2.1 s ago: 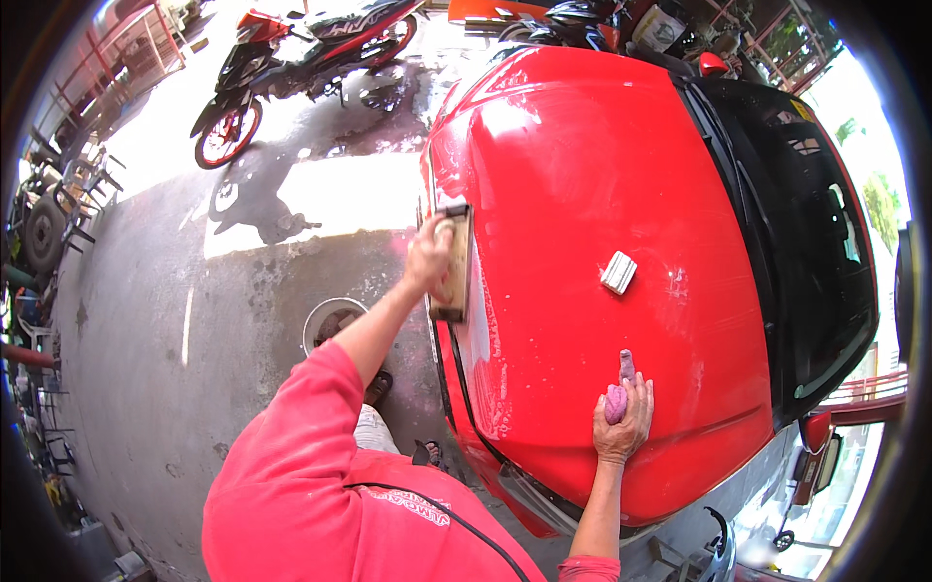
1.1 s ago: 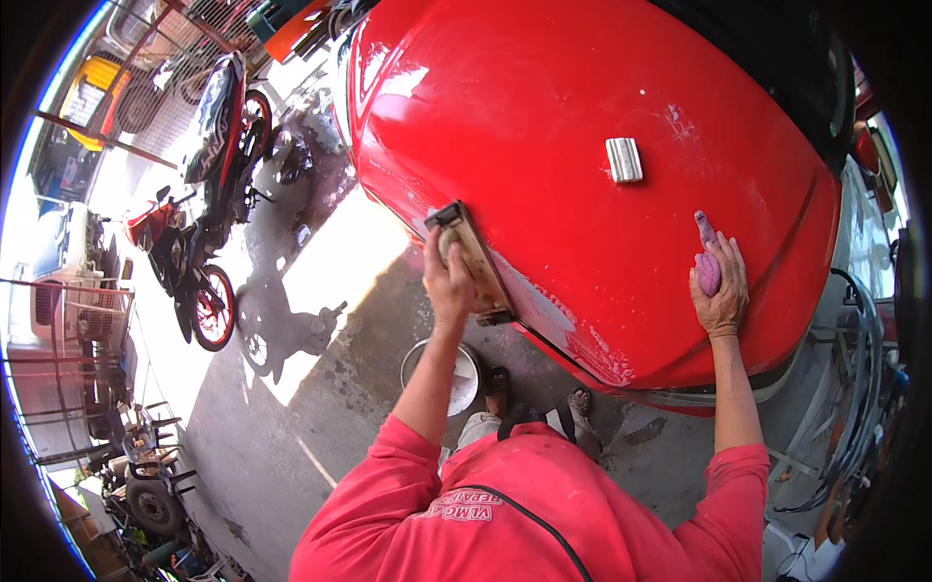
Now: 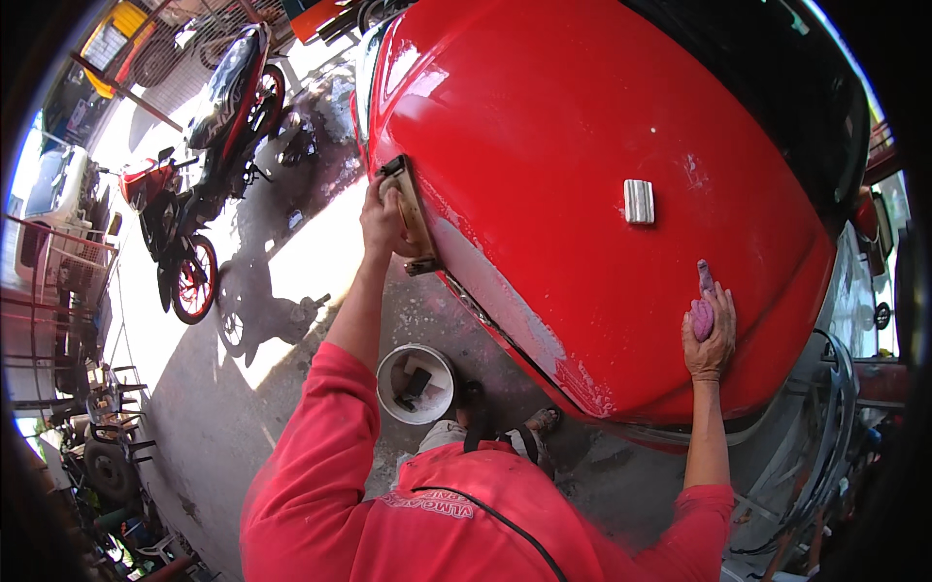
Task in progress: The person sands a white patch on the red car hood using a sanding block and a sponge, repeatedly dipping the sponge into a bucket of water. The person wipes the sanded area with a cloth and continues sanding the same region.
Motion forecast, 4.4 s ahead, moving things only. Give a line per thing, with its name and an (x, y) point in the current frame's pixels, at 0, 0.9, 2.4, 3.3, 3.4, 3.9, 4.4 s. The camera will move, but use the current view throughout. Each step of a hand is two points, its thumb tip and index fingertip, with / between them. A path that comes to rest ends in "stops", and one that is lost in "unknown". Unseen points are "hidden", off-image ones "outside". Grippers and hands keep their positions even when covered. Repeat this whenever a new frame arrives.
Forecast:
wooden-handled sanding block: (409, 215) (511, 268) (459, 313) (446, 235) (466, 245) (427, 208) (415, 197)
white soap bar: (639, 201) (639, 201) (431, 297) (634, 184) stops
wadded purple cloth: (702, 316) (702, 316) (702, 316) (702, 316) (687, 309) (583, 267) (536, 190)
left hand: (378, 192)/(368, 177) (494, 247)/(466, 215) (419, 281)/(451, 268) (402, 224)/(412, 216) (438, 236)/(430, 228) (395, 189)/(382, 182) (388, 189)/(371, 178)
right hand: (686, 306)/(704, 280) (696, 288)/(722, 262) (457, 304)/(454, 272) (638, 205)/(656, 161) (650, 230)/(681, 175) (577, 250)/(575, 237) (532, 217)/(536, 144)

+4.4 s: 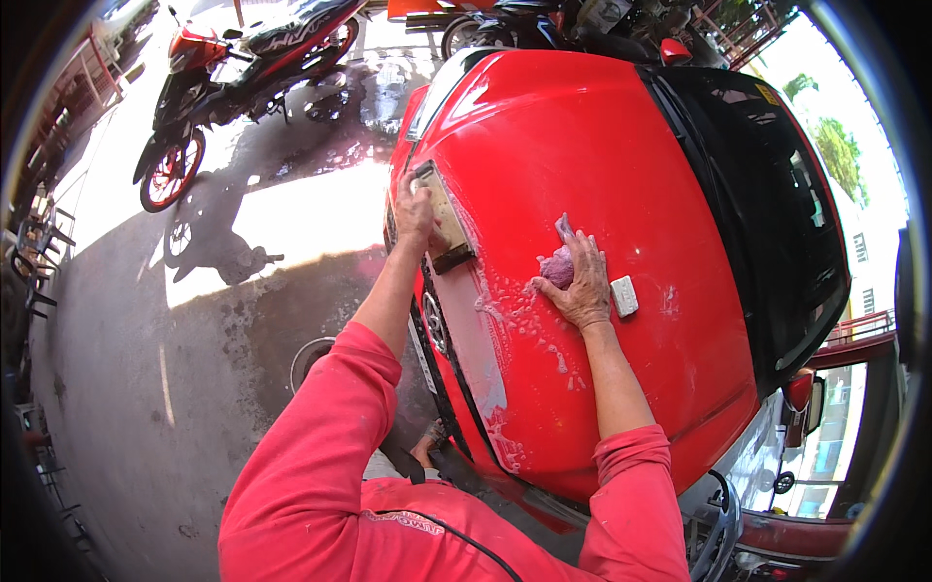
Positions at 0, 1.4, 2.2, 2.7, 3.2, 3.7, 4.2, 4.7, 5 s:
wooden-handled sanding block: (441, 217) (436, 177) (449, 307) (473, 317) (473, 320) (506, 272) (508, 298) (499, 323) (430, 235)
wadded purple cloth: (558, 266) (550, 237) (598, 259) (604, 264) (605, 267) (584, 255) (569, 245) (577, 249) (600, 277)
left hand: (425, 197)/(414, 179) (425, 158)/(420, 142) (442, 271)/(438, 250) (468, 279)/(464, 256) (467, 284)/(462, 262) (502, 233)/(501, 209) (494, 266)/(497, 234) (488, 300)/(486, 269) (425, 212)/(413, 194)
right hand: (532, 285)/(568, 231) (533, 288)/(573, 238) (534, 286)/(572, 243) (537, 280)/(570, 240) (540, 280)/(571, 241) (545, 282)/(575, 243) (547, 283)/(576, 243) (545, 281)/(576, 242) (535, 266)/(566, 227)

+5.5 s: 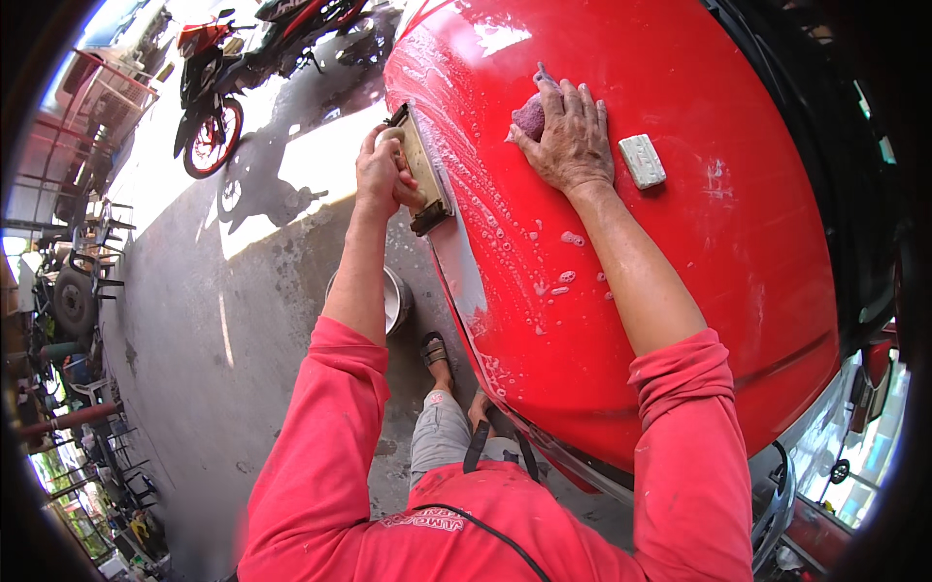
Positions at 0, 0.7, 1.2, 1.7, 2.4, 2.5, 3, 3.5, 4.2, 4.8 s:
wooden-handled sanding block: (419, 169) (524, 346) (521, 367) (511, 368) (488, 337) (450, 258) (462, 280) (466, 306) (438, 245) (488, 247)
wadded purple cloth: (530, 118) (552, 117) (555, 117) (556, 118) (561, 119) (554, 109) (558, 112) (557, 114) (546, 112) (545, 117)
left hand: (400, 149)/(395, 132) (512, 345)/(501, 304) (514, 378)/(507, 334) (503, 388)/(503, 348) (470, 337)/(465, 297) (440, 258)/(437, 225) (448, 286)/(446, 244) (453, 314)/(453, 272) (430, 243)/(424, 212) (477, 223)/(467, 193)
right hand: (518, 129)/(548, 78) (534, 129)/(561, 83) (535, 129)/(562, 81) (537, 128)/(563, 82) (543, 132)/(567, 83) (538, 128)/(562, 79) (538, 124)/(561, 75) (536, 126)/(561, 77) (529, 126)/(555, 78) (529, 129)/(557, 82)

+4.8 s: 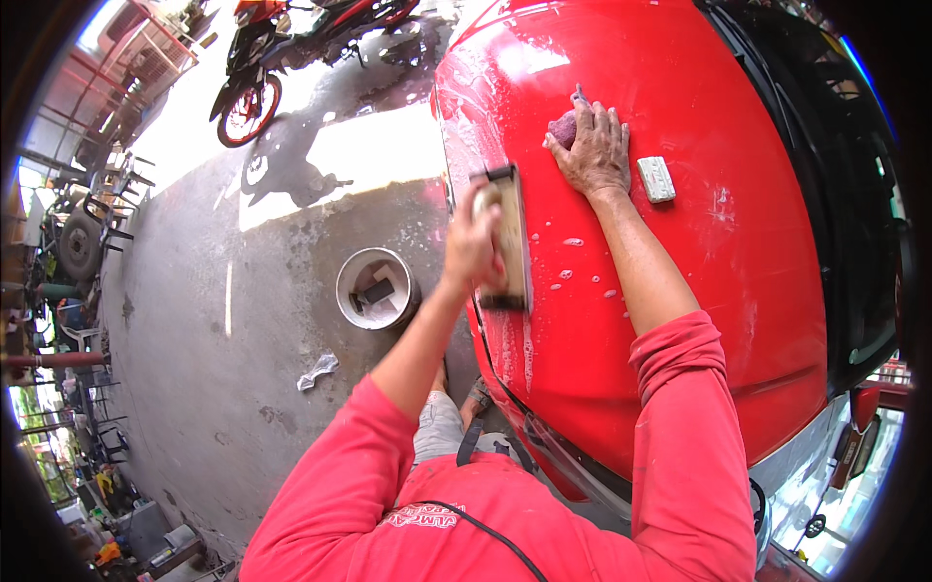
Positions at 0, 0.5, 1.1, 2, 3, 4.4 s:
wooden-handled sanding block: (501, 239) (504, 204) (502, 268) (485, 222) (466, 230) (488, 159)
wadded purple cloth: (565, 128) (562, 127) (571, 126) (563, 122) (569, 131) (589, 153)
left hand: (495, 214)/(487, 187) (492, 183)/(487, 162) (498, 247)/(490, 220) (480, 206)/(476, 185) (452, 208)/(451, 191) (481, 131)/(480, 110)
right hand: (550, 137)/(580, 97) (546, 137)/(576, 97) (551, 137)/(581, 97) (548, 131)/(578, 93) (554, 138)/(582, 98) (575, 166)/(603, 125)

